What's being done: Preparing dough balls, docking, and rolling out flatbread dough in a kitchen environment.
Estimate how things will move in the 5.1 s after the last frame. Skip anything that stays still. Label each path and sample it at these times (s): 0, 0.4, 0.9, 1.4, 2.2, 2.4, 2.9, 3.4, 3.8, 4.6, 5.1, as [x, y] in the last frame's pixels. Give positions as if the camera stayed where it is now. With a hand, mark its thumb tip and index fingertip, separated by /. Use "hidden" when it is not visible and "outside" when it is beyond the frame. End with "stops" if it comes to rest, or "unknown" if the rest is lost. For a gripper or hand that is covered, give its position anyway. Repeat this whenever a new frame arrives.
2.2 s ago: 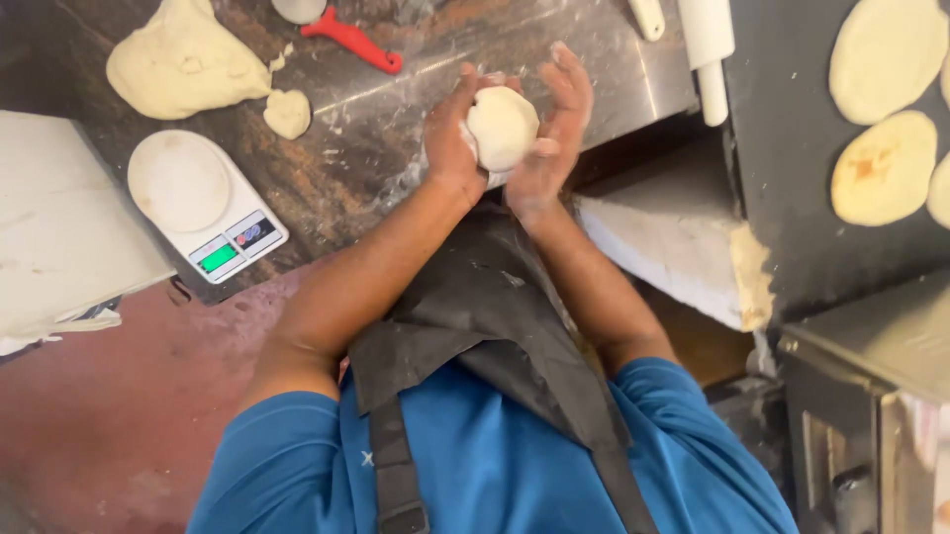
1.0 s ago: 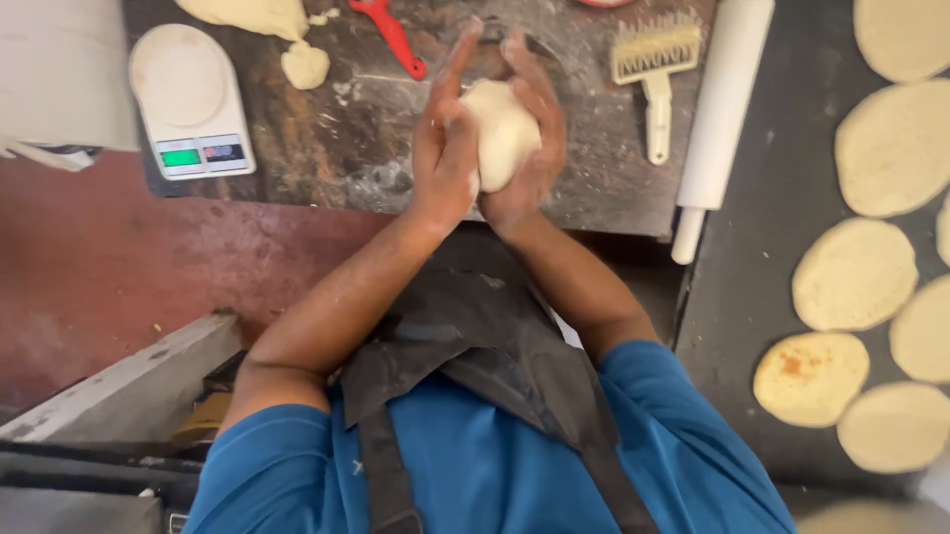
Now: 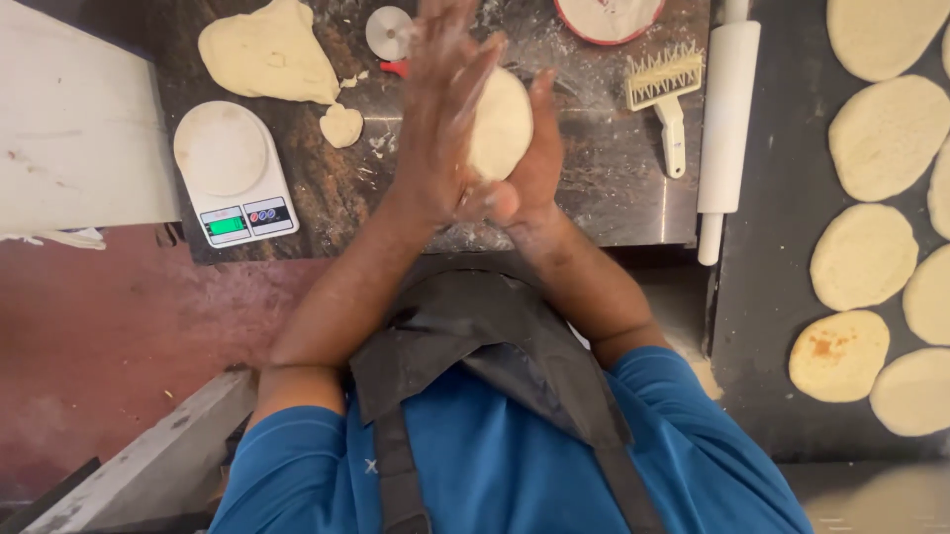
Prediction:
round piece of dough: [499, 125] [505, 127] [503, 115] [499, 141] [478, 155] [489, 154] [488, 162] [490, 184] [495, 164] [485, 166] [523, 170]
left hand: [501, 178]/[490, 39] [507, 133]/[483, 22] [477, 121]/[481, 94] [497, 144]/[485, 124] [466, 145]/[465, 128] [480, 172]/[479, 139] [465, 170]/[469, 155] [490, 169]/[510, 143] [495, 213]/[500, 106] [404, 125]/[479, 98] [504, 205]/[496, 89]
right hand: [559, 80]/[464, 56] [507, 117]/[512, 65] [568, 86]/[509, 52] [526, 92]/[501, 101] [524, 107]/[470, 111] [526, 116]/[483, 111] [514, 119]/[476, 131] [521, 128]/[476, 122] [549, 127]/[481, 117] [557, 198]/[519, 102] [580, 167]/[527, 89]

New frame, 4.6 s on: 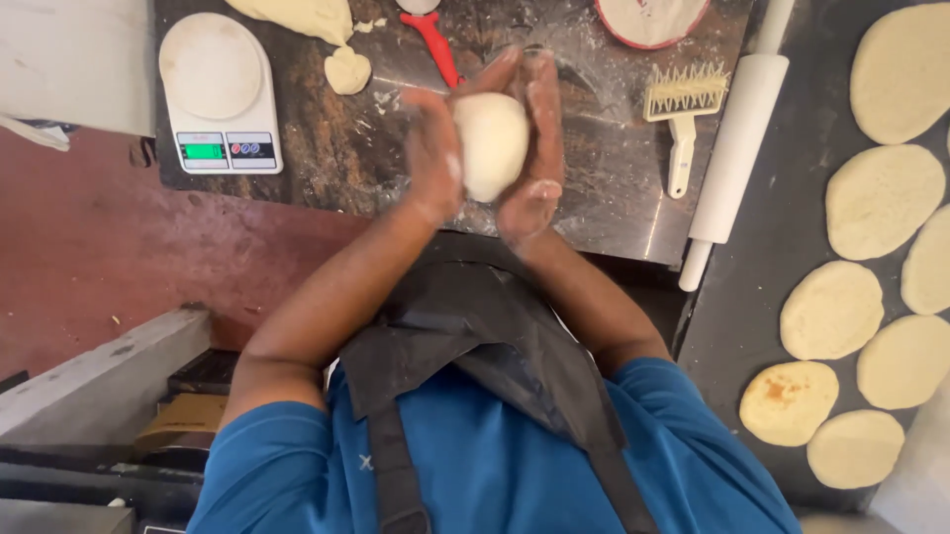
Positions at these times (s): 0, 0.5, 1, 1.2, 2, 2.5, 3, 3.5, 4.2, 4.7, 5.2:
round piece of dough: [490, 144] [529, 154] [549, 168] [526, 174] [447, 119] [450, 112] [456, 121] [473, 135] [508, 149] [568, 129] [601, 86]
left hand: [414, 82]/[498, 73] [503, 184]/[519, 60] [549, 243]/[513, 81] [515, 166]/[545, 120] [415, 139]/outside [350, 90]/outside [424, 129]/[450, 81] [460, 131]/[473, 125] [482, 159]/[505, 129] [527, 134]/[558, 113] [569, 93]/[584, 74]
right hand: [558, 191]/[539, 82] [589, 163]/[550, 72] [629, 143]/[546, 109] [641, 221]/[577, 107] [545, 116]/[461, 53] [542, 130]/[494, 73] [534, 128]/[487, 78] [482, 115]/[501, 98] [553, 138]/[511, 116] [607, 114]/[563, 94] [635, 74]/[592, 52]

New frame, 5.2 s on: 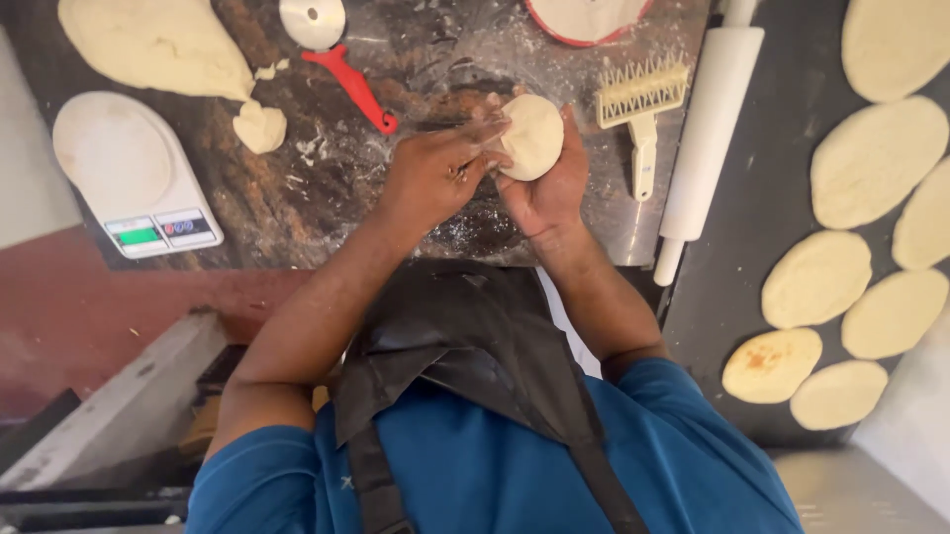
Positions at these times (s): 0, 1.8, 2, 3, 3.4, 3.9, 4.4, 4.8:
round piece of dough: [528, 136] hidden outside outside outside outside outside outside
left hand: [490, 160]/[503, 140] [386, 170]/[399, 153] [364, 175]/[378, 159] [345, 189]/[362, 172] [361, 192]/[371, 174] [362, 203]/[365, 181] [377, 200]/[377, 177] [398, 201]/[392, 175]

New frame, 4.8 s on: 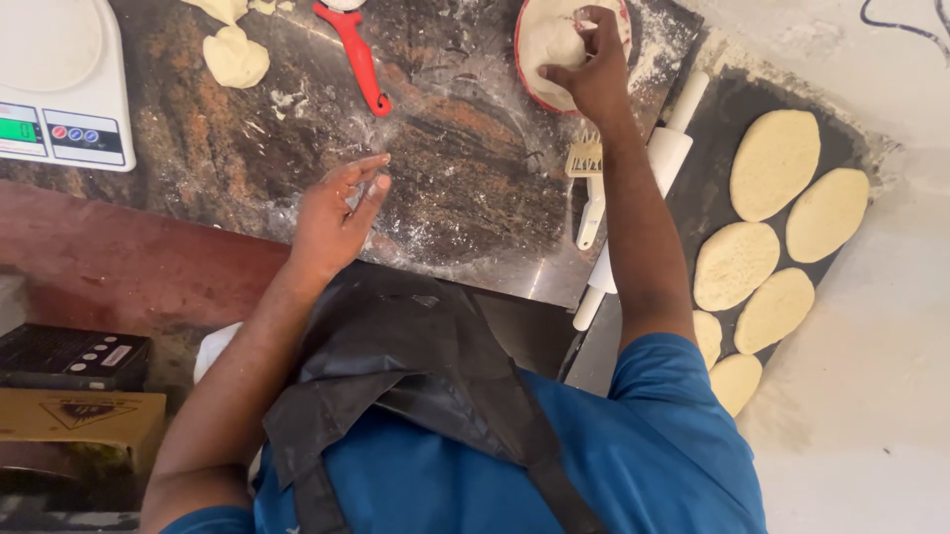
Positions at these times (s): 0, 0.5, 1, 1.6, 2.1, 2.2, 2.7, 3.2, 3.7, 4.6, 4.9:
round piece of dough: [557, 47] [600, 34] [594, 66] [599, 47] [467, 163] [461, 182] [455, 190] stops
cream spiked dough docker: [589, 172] [589, 172] [589, 172] [589, 172] [589, 172] [589, 172] [589, 172] [589, 172] [589, 172] [589, 172] [607, 187]
left hand: [386, 183]/[382, 158] [378, 186]/[375, 159] [329, 182]/[329, 155] [245, 192]/[253, 167] [226, 190]/[239, 172] [228, 189]/[240, 170] [262, 208]/[273, 187] [376, 219]/[384, 184] [412, 147]/[407, 132] [480, 277]/[481, 199] [474, 273]/[486, 200]
right hand: [539, 71]/[574, 20] [582, 52]/[611, 13] [582, 67]/[605, 23] [582, 42]/[602, 29] [455, 198]/[476, 161] [435, 207]/[462, 174] [415, 196]/[472, 172] [476, 175]/[488, 138] [506, 252]/[504, 212] [540, 222]/[557, 184] [586, 209]/[625, 203]

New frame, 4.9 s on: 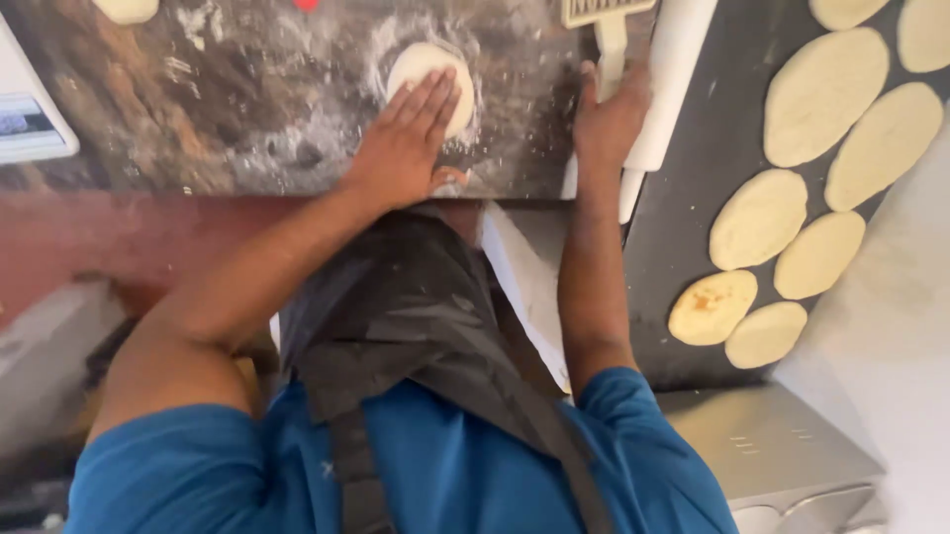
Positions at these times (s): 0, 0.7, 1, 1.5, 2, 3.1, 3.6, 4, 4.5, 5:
round piece of dough: [430, 89] [426, 85] [420, 82] [429, 77] [429, 77] [429, 77] [429, 77] [429, 77] [429, 77] [438, 115]
white rolling pin: [674, 74] [660, 59] [667, 51] [490, 87] [427, 102] [430, 125] [429, 113] [430, 126] [430, 141] [220, 95]
cream spiked dough docker: [610, 24] [725, 66] stops
left hand: [464, 180]/[454, 86] [440, 150]/[438, 57] [419, 147]/[424, 57] unknown
right hand: [586, 63]/[637, 39] [659, 146]/[672, 150] [674, 153]/[642, 170] [668, 109]/[657, 136] [568, 60]/[581, 80] [570, 67]/[578, 89] [570, 55]/[576, 73] unknown

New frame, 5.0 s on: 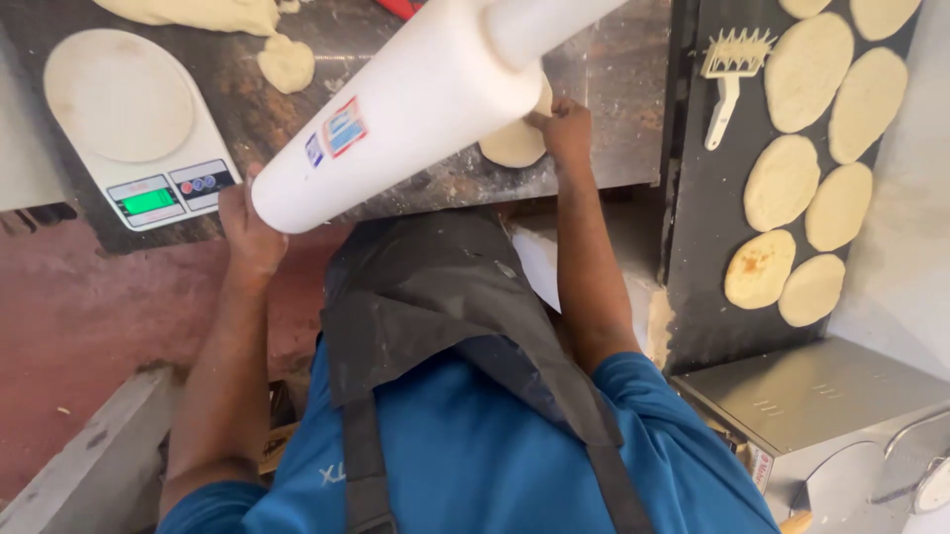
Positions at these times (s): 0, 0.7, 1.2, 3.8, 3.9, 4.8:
round piece of dough: [517, 133] [548, 27] [513, 100] [498, 98] [498, 98] [493, 86]
white rolling pin: [393, 119] [392, 117] [405, 134] [474, 29] [484, 54] [322, 150]
left hand: [258, 168]/[289, 197] [287, 191]/[312, 198] [332, 230]/[357, 250] unknown
right hand: [532, 111]/[541, 104] [553, 52]/[542, 39] [456, 158]/[473, 100] outside outside [519, 80]/[537, 70]

